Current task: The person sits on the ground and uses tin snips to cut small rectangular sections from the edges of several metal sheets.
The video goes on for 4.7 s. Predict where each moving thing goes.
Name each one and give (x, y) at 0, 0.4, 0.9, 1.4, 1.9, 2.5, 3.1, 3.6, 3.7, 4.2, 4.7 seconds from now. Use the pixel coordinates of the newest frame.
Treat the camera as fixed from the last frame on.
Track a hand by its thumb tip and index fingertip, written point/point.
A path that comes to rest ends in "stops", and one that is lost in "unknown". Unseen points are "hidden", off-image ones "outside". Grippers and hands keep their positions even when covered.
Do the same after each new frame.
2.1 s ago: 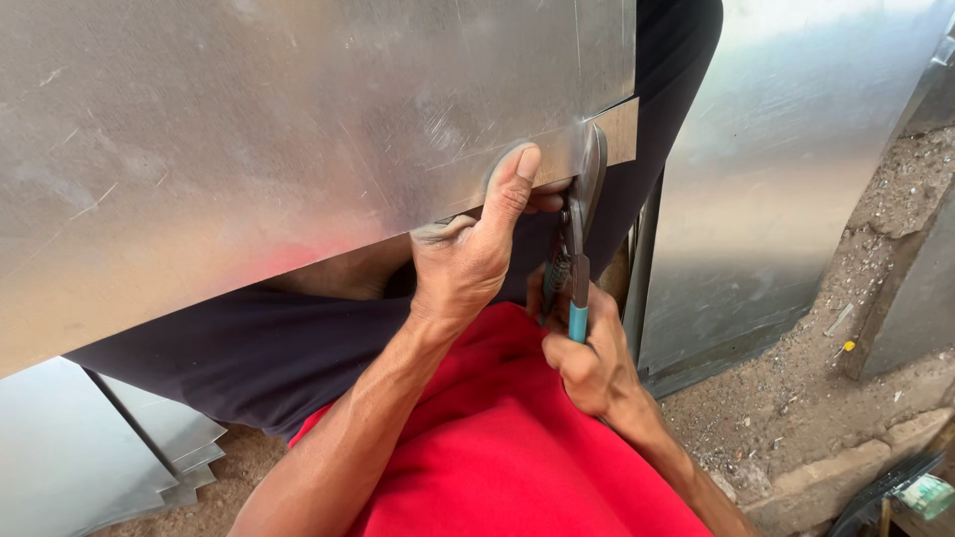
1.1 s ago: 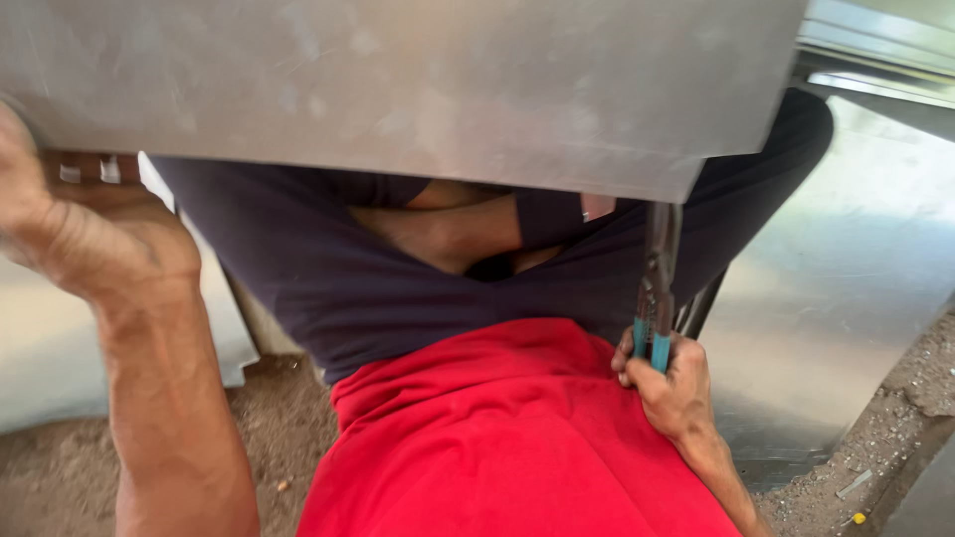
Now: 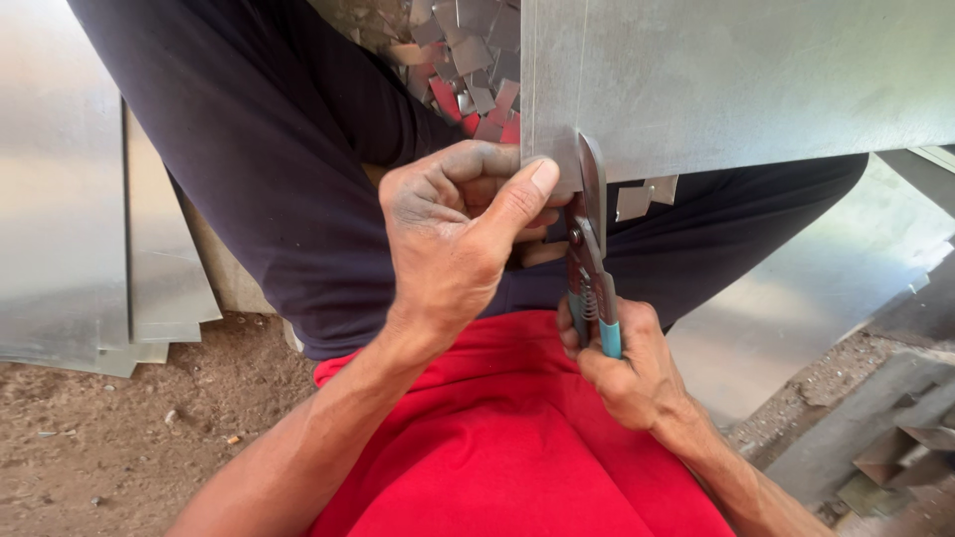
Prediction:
tin snips with teal handles: (586, 246) (602, 254) (697, 285) (715, 281) (765, 303) (711, 281) (552, 239) (569, 239) (573, 240) (703, 307) (730, 283)
large metal sheet: (731, 82) (761, 115) (597, 75) (606, 84) (610, 40) (527, 4) (693, 26) (693, 45) (697, 50) (649, 84) (632, 94)
left hand: (545, 168)/(546, 168) (582, 24)/(557, 116) (753, 197)/(745, 184) (758, 216)/(751, 199) (880, 199)/(841, 182) (113, 84)/(120, 58) (473, 185)/(483, 167) (490, 187)/(496, 170) (485, 166)/(482, 153) (672, 176)/(667, 200) (773, 206)/(768, 193)
right hand: (589, 357)/(572, 337) (632, 363)/(617, 348) (656, 380)/(634, 312) (681, 361)/(668, 341) (728, 369)/(721, 359) (677, 355)/(659, 343) (574, 382)/(527, 296) (584, 346)/(567, 328) (584, 342)/(572, 333) (684, 396)/(657, 335) (688, 363)/(672, 295)

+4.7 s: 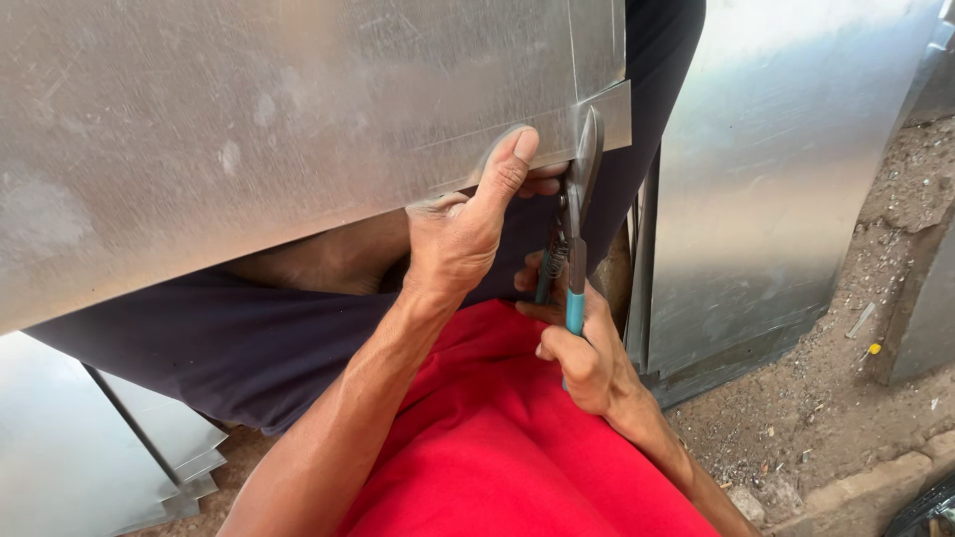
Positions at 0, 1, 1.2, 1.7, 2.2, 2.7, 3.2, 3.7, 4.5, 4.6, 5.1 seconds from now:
tin snips with teal handles: (573, 231) (558, 250) (543, 268) (307, 287) (332, 263) (509, 301) (581, 265) (583, 256) (507, 325) stops
large metal sheet: (298, 119) (243, 83) (214, 103) outside (502, 20) (474, 73) (310, 89) (295, 92) (200, 15) outside (433, 33)
left hand: (524, 149)/(531, 133) (175, 222)/(205, 190) outside (205, 216)/(210, 201) (189, 214)/(202, 206) (332, 137)/(382, 164) (554, 177)/(556, 163) (561, 189)/(563, 174) (536, 239)/(534, 210) (502, 248)/(495, 206) (412, 197)/(386, 227)
right hand: (554, 335)/(530, 265) (593, 315)/(592, 300) (569, 337)/(557, 329) (414, 388)/(369, 320) (429, 350)/(418, 346) (548, 394)/(511, 354) (542, 379)/(524, 299) (544, 361)/(537, 342) (587, 246)/(572, 218) (604, 174)/(580, 156) (678, 328)/(675, 324)

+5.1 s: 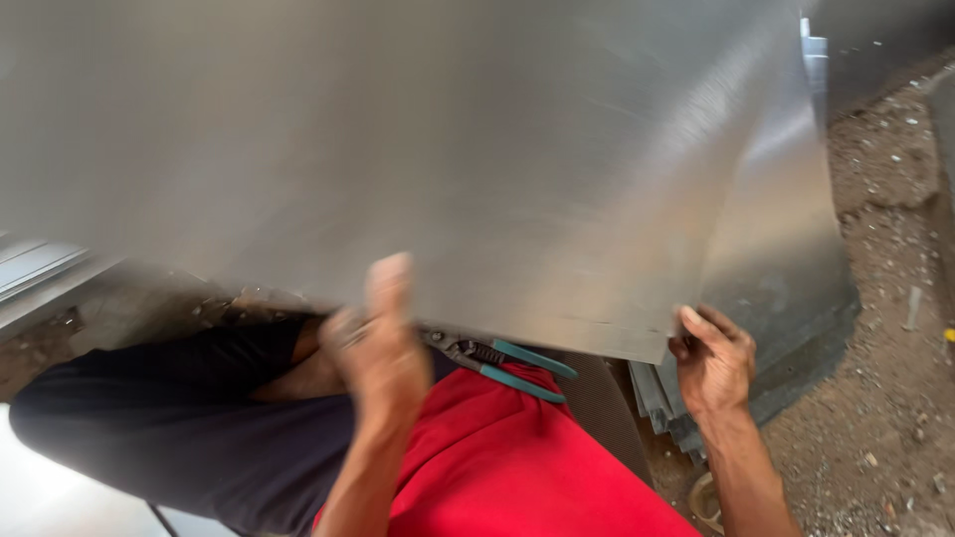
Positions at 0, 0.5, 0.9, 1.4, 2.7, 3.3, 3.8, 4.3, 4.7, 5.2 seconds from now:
tin snips with teal handles: (477, 354) (477, 354) (477, 354) (465, 327) (296, 386) (278, 363) (365, 358) (446, 245) (478, 244) (542, 246)
large metal sheet: (403, 164) (742, 181) (729, 135) stops
large metal sheet: hidden (218, 86) (218, 86) (339, 3) (417, 60) (433, 99) (379, 188) (310, 254) (291, 264) (274, 236)
left hand: (400, 278)/(390, 307) (711, 220)/(702, 226) (447, 256)/(452, 218) outside (244, 339)/(261, 321) (238, 345)/(250, 331) (212, 324)/(270, 352) (420, 209)/(429, 199) (435, 218)/(438, 205) (476, 182)/(470, 173)
right hand: (684, 315)/(682, 313) (745, 401)/(745, 403) (560, 350)/(567, 306) (562, 364)/(567, 325) (474, 429)/(434, 390) (451, 403)/(434, 391) (517, 386)/(498, 374) (516, 359)/(487, 303) (541, 333)/(536, 318) (604, 317)/(598, 310)

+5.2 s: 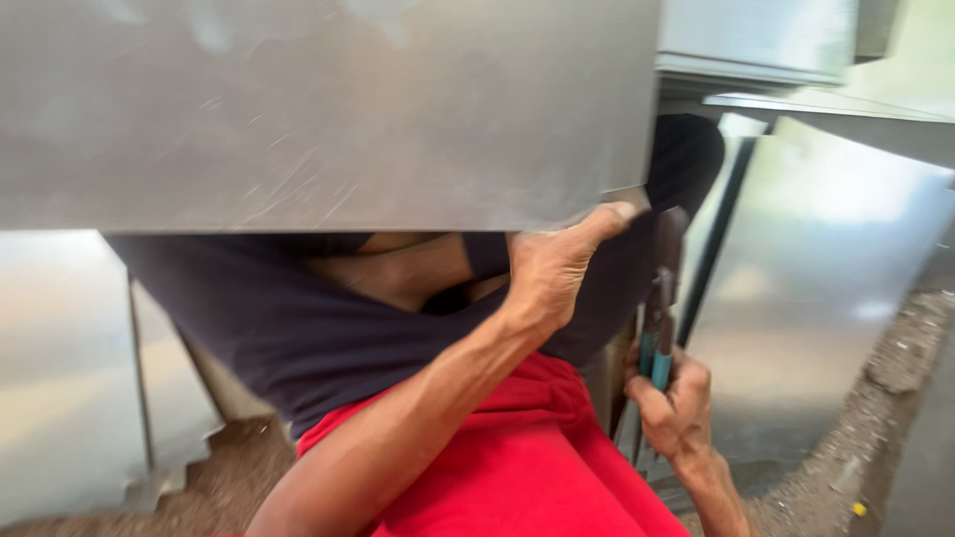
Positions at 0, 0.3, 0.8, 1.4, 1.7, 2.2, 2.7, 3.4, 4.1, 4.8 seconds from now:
tin snips with teal handles: (661, 298) (595, 286) (464, 291) (454, 284) (465, 280) (565, 331) (600, 282) (614, 280) (617, 307) (443, 264)
large metal sheet: (328, 112) (270, 126) (454, 95) (420, 105) (440, 105) (442, 102) (402, 125) (360, 118) (319, 108) (432, 67)
left hand: (626, 199)/(612, 182) (31, 242)/(66, 204) (332, 226)/(342, 211) (331, 240)/(345, 221) (342, 230)/(351, 226) (454, 187)/(469, 221) (589, 205)/(590, 198) (578, 174)/(576, 186) outside/(22, 154) (322, 217)/(337, 199)
right hand: (637, 376)/(630, 364) (591, 365)/(583, 356) (485, 404)/(446, 352) (474, 401)/(443, 350) (490, 378)/(478, 367) (569, 418)/(532, 370) (574, 381)/(560, 312) (640, 357)/(641, 342) (601, 371)/(588, 358) (469, 376)/(432, 309)

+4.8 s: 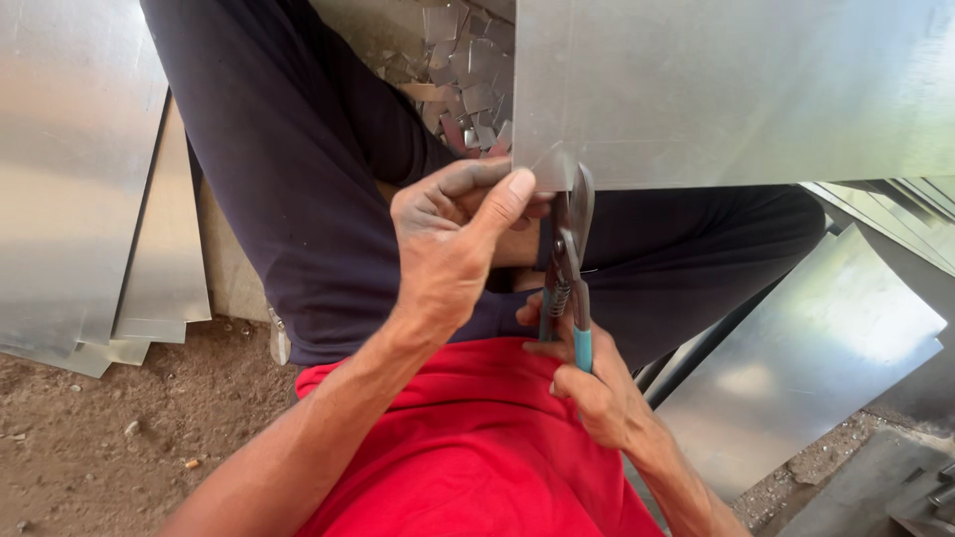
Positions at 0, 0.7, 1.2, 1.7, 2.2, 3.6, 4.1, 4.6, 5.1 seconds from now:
tin snips with teal handles: (569, 265) (583, 266) (608, 354) (681, 331) (657, 320) (651, 323) (634, 290) (629, 294) (691, 338)
large metal sheet: (731, 90) (714, 96) (623, 130) (611, 104) (614, 110) (842, 174) (805, 166) (824, 171) (629, 86)
left hand: (519, 182)/(531, 169) (527, 126)/(531, 154) (509, 170)/(516, 218) (716, 241)/(709, 233) (706, 248)/(701, 238) (632, 200)/(627, 188) (624, 205)/(624, 203) (701, 65)/(636, 137) (709, 211)/(703, 229)
right hand: (565, 384)/(532, 303) (575, 353)/(568, 351) (635, 446)/(594, 397) (617, 412)/(606, 330) (625, 371)/(586, 353) (623, 424)/(597, 351) (605, 392)/(583, 337) (597, 373)/(590, 373) (624, 414)/(607, 347)

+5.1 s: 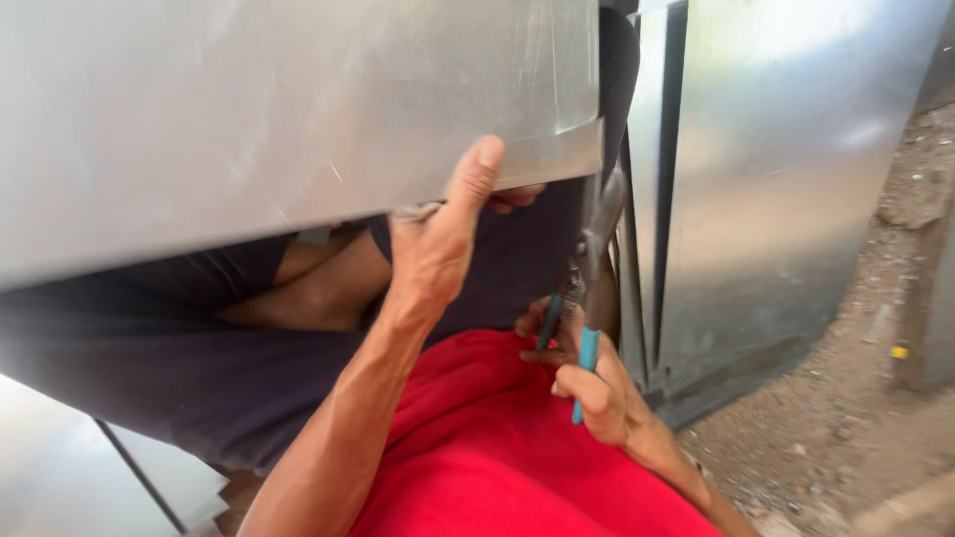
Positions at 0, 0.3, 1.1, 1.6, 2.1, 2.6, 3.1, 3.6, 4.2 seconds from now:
tin snips with teal handles: (588, 268) (573, 244) (570, 268) (561, 291) (561, 291) (561, 291) (561, 291) (547, 279) (523, 255)
large metal sheet: (298, 112) (332, 106) (246, 99) (218, 18) (667, 96) (829, 205) stops
left hand: (490, 154)/(513, 167) (522, 150)/(532, 141) (526, 139)/(521, 159) (280, 165)/(305, 163) (591, 185)/(556, 239) (756, 279)/(754, 280) outside outside outside
right hand: (566, 375)/(535, 310) (553, 351)/(531, 268) (582, 332)/(590, 311) (583, 130)/(572, 121) (719, 355)/(718, 353) (713, 404)/(721, 405) (586, 263)/(609, 247) (578, 314)/(590, 309) (566, 311)/(547, 280)

